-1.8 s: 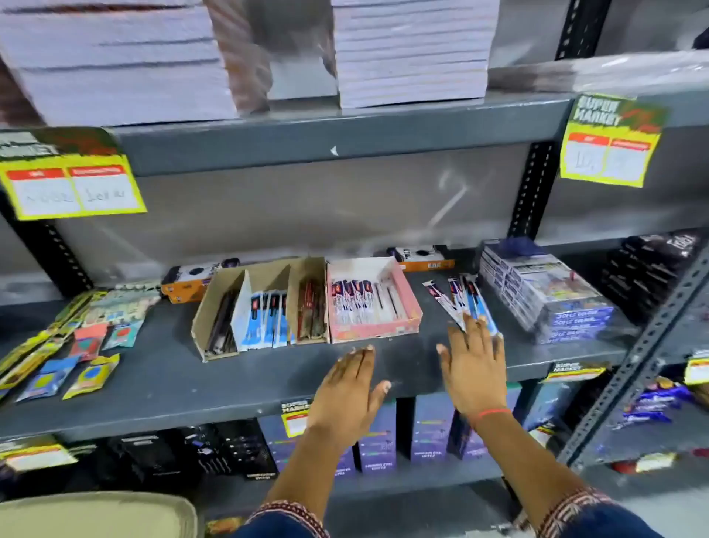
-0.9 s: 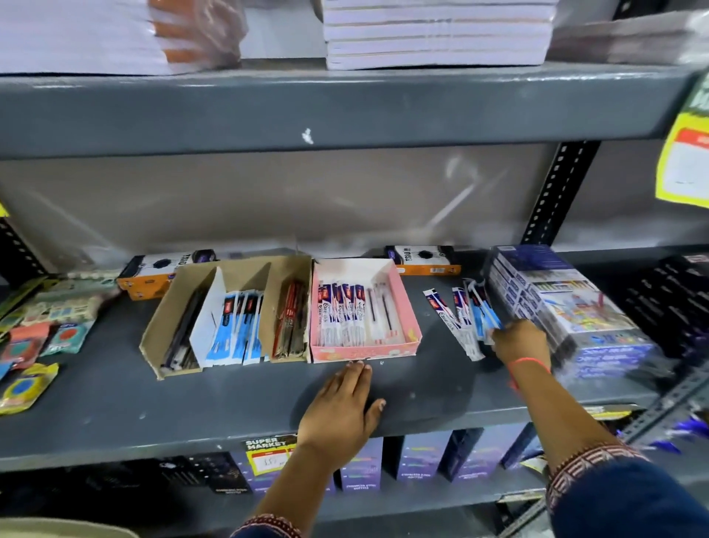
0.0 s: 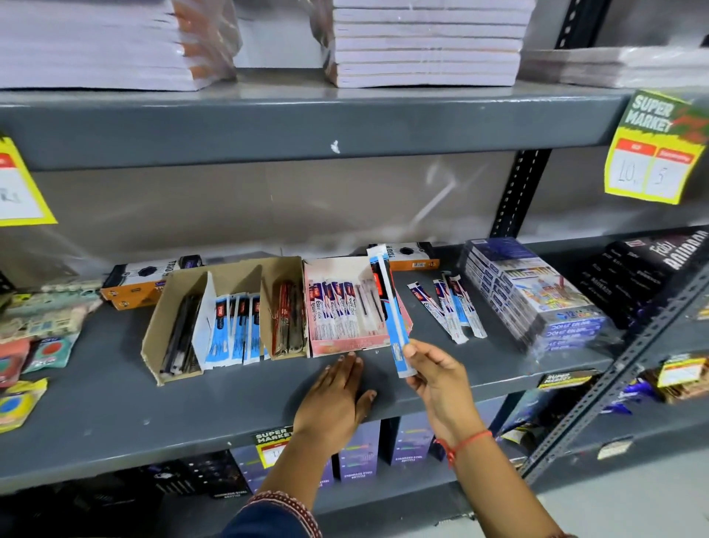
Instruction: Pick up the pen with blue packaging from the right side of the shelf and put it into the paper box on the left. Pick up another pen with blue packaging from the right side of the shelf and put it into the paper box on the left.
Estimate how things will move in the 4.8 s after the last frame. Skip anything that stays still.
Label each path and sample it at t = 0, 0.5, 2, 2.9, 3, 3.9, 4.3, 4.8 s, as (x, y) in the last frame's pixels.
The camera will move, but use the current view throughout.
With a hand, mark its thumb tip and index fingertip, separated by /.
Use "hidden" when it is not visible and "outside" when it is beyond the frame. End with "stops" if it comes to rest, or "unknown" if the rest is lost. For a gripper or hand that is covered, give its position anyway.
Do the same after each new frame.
pen in blue packaging: (391, 311) (279, 327) (250, 327) (250, 327) (250, 327) (250, 327) (250, 327) hidden
pen in blue packaging: (456, 304) (456, 304) (456, 304) (455, 288) (454, 288) (420, 347) (362, 352) (239, 351)
left hand: (371, 385)/(358, 348) (257, 417)/(249, 369) (292, 401)/(267, 401) (355, 383)/(314, 350) (356, 380)/(313, 351) (348, 381)/(314, 353) (341, 390)/(312, 358) (221, 409)/(184, 383)
right hand: (401, 350)/(401, 344) (294, 359)/(295, 353) (428, 323)/(419, 312) (463, 305)/(468, 302) (460, 306)/(465, 301) (409, 390)/(421, 391) (359, 396)/(363, 399) (241, 368)/(237, 356)

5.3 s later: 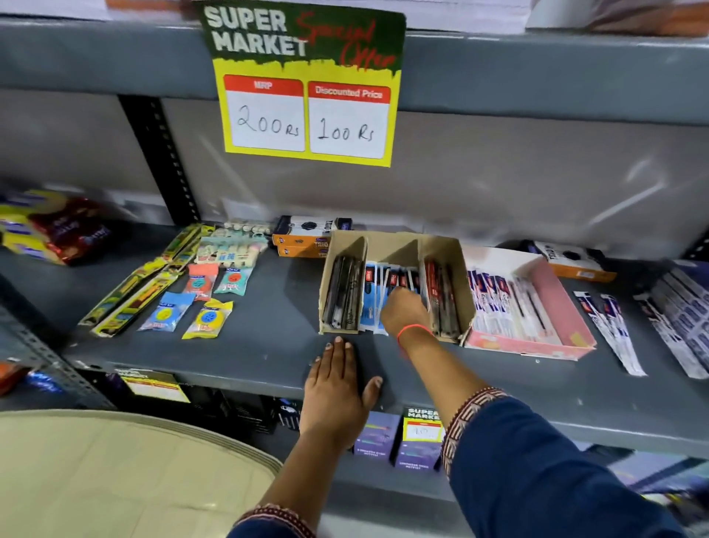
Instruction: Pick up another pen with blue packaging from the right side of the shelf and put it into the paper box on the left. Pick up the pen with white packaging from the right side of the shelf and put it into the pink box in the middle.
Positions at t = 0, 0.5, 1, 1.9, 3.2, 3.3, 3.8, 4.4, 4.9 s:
pen in white packaging: (622, 333) (622, 333) (622, 333) (639, 314) (514, 285) (503, 292) (521, 307) stops
pen in white packaging: (604, 331) (604, 331) (604, 331) (604, 331) (604, 331) (604, 331) (604, 331) (611, 326) (625, 302)
left hand: (379, 374)/(345, 334) (394, 375)/(359, 338) (522, 395)/(473, 347) (553, 405)/(479, 343) (521, 373)/(467, 367) (502, 379)/(468, 395) (506, 376)/(463, 380) (504, 386)/(478, 345) (504, 387)/(477, 346)
right hand: (398, 306)/(396, 302) (427, 312)/(407, 292) (652, 347)/(641, 339) (636, 350)/(639, 354) (514, 312)/(522, 308) (512, 314)/(505, 315) (561, 309)/(537, 307) (603, 354)/(609, 351) (609, 350)/(619, 345)

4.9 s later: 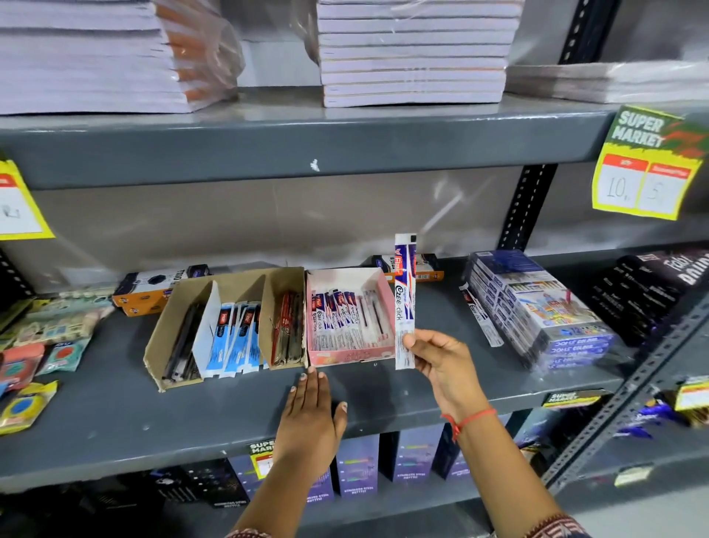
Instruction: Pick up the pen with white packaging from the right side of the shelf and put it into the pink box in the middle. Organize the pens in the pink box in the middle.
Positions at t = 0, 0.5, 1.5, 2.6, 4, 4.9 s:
pen in white packaging: (404, 301) (340, 304) (354, 317) (354, 317) hidden hidden
pen in white packaging: (482, 316) (482, 316) (476, 308) (375, 319) (377, 310) (375, 306)
left hand: (340, 397)/(317, 365) (311, 399)/(278, 365) (326, 393)/(289, 388) (323, 394)/(288, 368) (319, 383)/(293, 384) (317, 390)/(297, 410)
right hand: (402, 343)/(401, 338) (352, 329)/(346, 320) (490, 334)/(494, 317) (377, 351)/(379, 347) (384, 331)/(383, 326) (384, 317)/(382, 310)

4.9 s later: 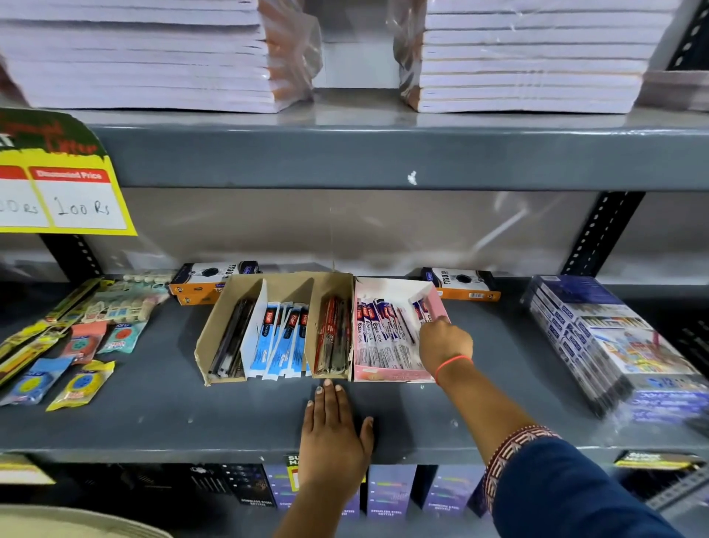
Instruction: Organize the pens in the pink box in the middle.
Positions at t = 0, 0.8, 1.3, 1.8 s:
left hand: (361, 408)/(336, 423) (370, 425)/(337, 376) (368, 420)/(335, 376) (366, 411)/(335, 378)
right hand: (437, 338)/(433, 329) (431, 342)/(423, 337) (377, 356)/(380, 330) (375, 344)/(383, 332)

